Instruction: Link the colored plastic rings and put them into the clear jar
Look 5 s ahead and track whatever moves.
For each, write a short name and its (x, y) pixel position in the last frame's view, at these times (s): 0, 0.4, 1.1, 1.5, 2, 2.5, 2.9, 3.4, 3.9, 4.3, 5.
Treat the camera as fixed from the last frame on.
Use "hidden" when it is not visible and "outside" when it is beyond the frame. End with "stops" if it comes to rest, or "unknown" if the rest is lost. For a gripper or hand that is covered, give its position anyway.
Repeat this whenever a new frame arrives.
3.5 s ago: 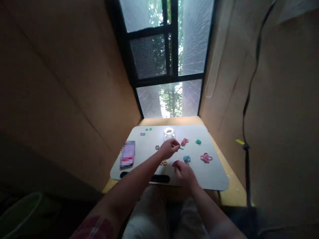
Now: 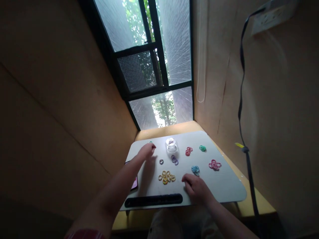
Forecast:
small green plastic ring: hidden (177, 177) (183, 182) (183, 185) stops

